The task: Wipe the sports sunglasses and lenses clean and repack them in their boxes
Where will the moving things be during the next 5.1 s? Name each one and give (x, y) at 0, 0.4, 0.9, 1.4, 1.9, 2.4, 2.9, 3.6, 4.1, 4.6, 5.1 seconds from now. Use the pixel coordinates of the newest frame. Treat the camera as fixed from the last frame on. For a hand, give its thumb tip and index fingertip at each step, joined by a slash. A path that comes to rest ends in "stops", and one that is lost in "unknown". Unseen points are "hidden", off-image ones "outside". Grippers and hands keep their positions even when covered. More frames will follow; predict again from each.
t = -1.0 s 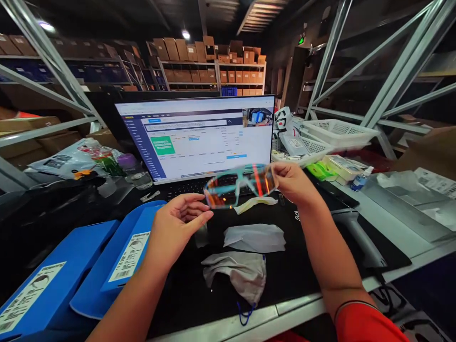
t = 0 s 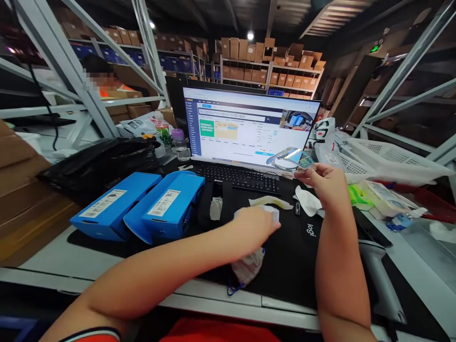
mirrored sports sunglasses: (291, 161) (282, 159) (264, 172) (258, 217) (230, 225) (225, 223) (224, 220) (241, 204) (241, 206) (232, 217) (237, 220)
translucent white plastic sleeve: (264, 215) (223, 161) (228, 194) (229, 188) (213, 187) (201, 185) (206, 175) (232, 185) (230, 184) (214, 192) (208, 210)
left hand: (277, 225)/(267, 227) (201, 163)/(208, 160) (216, 217)/(226, 216) (222, 212)/(231, 198) (208, 210)/(211, 191) (203, 205)/(210, 190) (212, 198)/(222, 195) (208, 199)/(208, 198) (223, 200)/(221, 212) (212, 211)/(214, 221) (222, 227)/(217, 241)
right hand: (301, 167)/(302, 172) (295, 165)/(294, 170) (278, 181)/(276, 182) (275, 237)/(270, 235) (250, 239)/(240, 230) (247, 228)/(234, 221) (243, 222)/(233, 217) (250, 212)/(246, 210) (244, 220)/(241, 218) (251, 224)/(240, 215) (244, 220)/(240, 221)

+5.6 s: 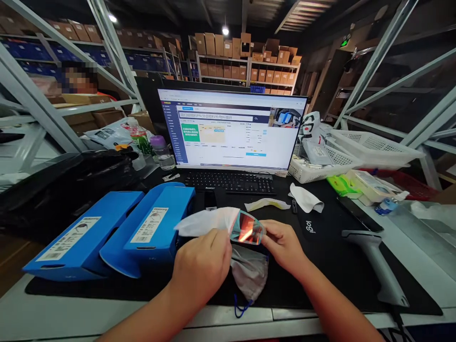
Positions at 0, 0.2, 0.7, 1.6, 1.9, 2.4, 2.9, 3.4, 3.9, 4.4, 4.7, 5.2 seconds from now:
mirrored sports sunglasses: (242, 228) (246, 226) (254, 221) hidden hidden hidden hidden hidden hidden hidden (261, 215) (254, 223)
translucent white plastic sleeve: (207, 223) (212, 217) (238, 197) (251, 192) (247, 193) (285, 192) (278, 193) (288, 191) (293, 190) (259, 214) (262, 214) (255, 221)
grey drawstring pouch: (249, 272) (249, 272) (249, 272) (249, 272) (249, 272) (238, 258) (237, 258) (241, 229) (229, 174) (216, 191) (213, 194) (205, 198)
left hand: (225, 236)/(221, 252) (229, 238)/(225, 253) (240, 220)/(233, 238) (272, 217)/(262, 226) (289, 226)/(279, 232) (250, 287)/(255, 279) (243, 282)/(252, 280) (232, 211)/(241, 213) (218, 188)/(235, 186) (215, 212)/(231, 190) (221, 221)/(238, 194) (218, 226)/(231, 198)
right hand: (255, 236)/(246, 234) (259, 231)/(251, 227) (272, 232)/(264, 221) (271, 231)/(264, 224) (274, 230)/(269, 213) (287, 204)/(284, 205) (282, 207)/(281, 203) (289, 202)/(287, 203) (294, 205)/(293, 203) (265, 229)/(261, 226) (266, 227)/(263, 223) (266, 231)/(258, 225)

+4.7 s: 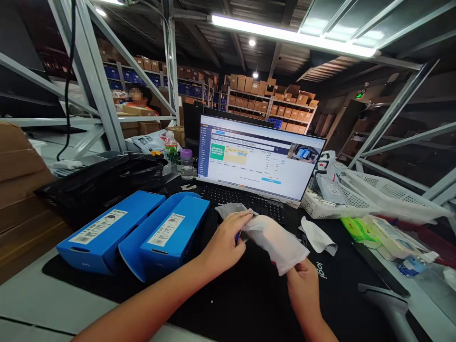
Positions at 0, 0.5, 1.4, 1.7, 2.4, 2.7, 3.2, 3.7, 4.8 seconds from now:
mirrored sports sunglasses: (274, 242) (266, 250) (266, 252) hidden hidden hidden hidden hidden hidden
translucent white plastic sleeve: (276, 241) (267, 248) (270, 254) (264, 259) hidden hidden hidden hidden hidden
grey drawstring pouch: (232, 211) (223, 213) (224, 222) (227, 224) (240, 221) (233, 223) (230, 228) (237, 233) (265, 210)
left hand: (236, 240)/(256, 216) (231, 244)/(249, 218) (240, 263)/(258, 236) (236, 260)/(254, 235) (228, 256)/(234, 236) (229, 269)/(228, 259) (190, 260)/(192, 256) (199, 290)/(214, 286) (212, 225)/(219, 229)
right hand: (278, 257)/(275, 252) (278, 261)/(270, 252) (268, 266)/(266, 265) (264, 263)/(263, 257) (251, 236)/(248, 239) (243, 240)/(240, 241) (259, 237)/(258, 237) (287, 213)/(289, 219) (271, 213)/(275, 200)

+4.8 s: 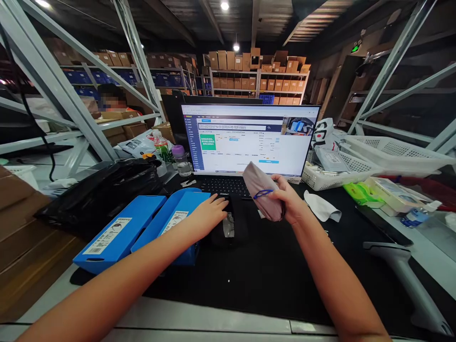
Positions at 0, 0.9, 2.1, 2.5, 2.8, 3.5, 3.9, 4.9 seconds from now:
grey drawstring pouch: (263, 192) (226, 245) (228, 262) (239, 262) (240, 260) (240, 260) (240, 260) hidden
yellow spare lens in sleeve: (275, 213) (275, 213) (275, 213) (275, 213) (275, 213) (274, 204) (227, 231) (224, 266)
black zip glasses case: (229, 222) (250, 271) (234, 275) (242, 277) (247, 270) (247, 274) (240, 278) (231, 283)
left hand: (216, 215)/(224, 217) (251, 278)/(250, 269) (232, 286)/(221, 274) (229, 284)/(230, 269) (229, 279)/(233, 271) (234, 278)/(235, 273) (232, 279)/(232, 272) (228, 293)/(215, 269)
right hand: (269, 194)/(272, 180) (237, 252)/(237, 240) (238, 274)/(229, 253) (247, 297)/(240, 252) (278, 231)/(268, 222) (272, 199)/(266, 201) (236, 243)/(230, 213) (234, 295)/(225, 256)

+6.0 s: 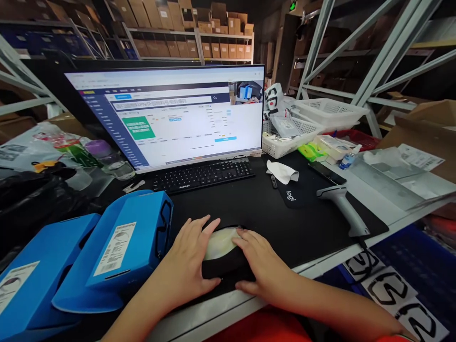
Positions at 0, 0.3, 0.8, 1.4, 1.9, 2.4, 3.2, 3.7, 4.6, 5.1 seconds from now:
black zip glasses case: (224, 258) (228, 250) (216, 251) (209, 262) (209, 262) (191, 256) (217, 251) (225, 225) (208, 202) (224, 187)
left hand: (214, 269)/(220, 221) (217, 264)/(218, 223) (207, 271)/(209, 231) (191, 292)/(182, 253) (174, 286)/(165, 313) (236, 236)/(237, 252) (215, 248)/(219, 232) (222, 256)/(205, 203) (203, 231)/(193, 216) (82, 314)/(59, 307)
right hand: (237, 290)/(231, 241) (247, 267)/(240, 235) (228, 268)/(210, 229) (232, 274)/(206, 240) (235, 266)/(209, 240) (214, 250)/(202, 241) (219, 209)/(226, 206) (235, 178)/(216, 181) (226, 205)/(223, 168) (233, 182)/(227, 178)

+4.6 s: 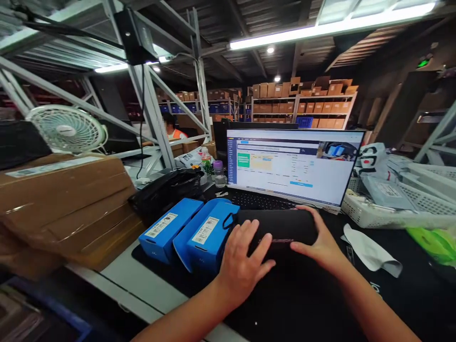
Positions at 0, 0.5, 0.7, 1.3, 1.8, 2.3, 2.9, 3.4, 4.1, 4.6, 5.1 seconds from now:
black zip glasses case: (276, 231) (289, 226) (279, 235) (297, 231) (309, 230) (317, 237) (292, 238) (319, 229) (300, 227) (270, 249) hidden
blue cardboard glasses box: (206, 234) (206, 234) (206, 234) (217, 232) (245, 232) (246, 231) (252, 216) (249, 229) (267, 232) (274, 230) (278, 245)
left hand: (264, 253)/(266, 235) (184, 257)/(178, 244) (186, 251)/(185, 241) (176, 255)/(178, 232) (198, 230)/(205, 203) (216, 233)/(225, 205) (220, 222)/(233, 199) (230, 230)/(214, 197) (254, 276)/(232, 226) (251, 270)/(228, 222) (248, 269)/(233, 216)
right hand: (290, 242)/(296, 209) (300, 226)/(294, 219) (294, 233)/(289, 216) (307, 226)/(303, 210) (326, 221)/(318, 205) (335, 230)/(344, 203) (307, 226)/(322, 209) (334, 214)/(338, 206) (310, 217)/(320, 214) (278, 221)/(280, 227) unknown

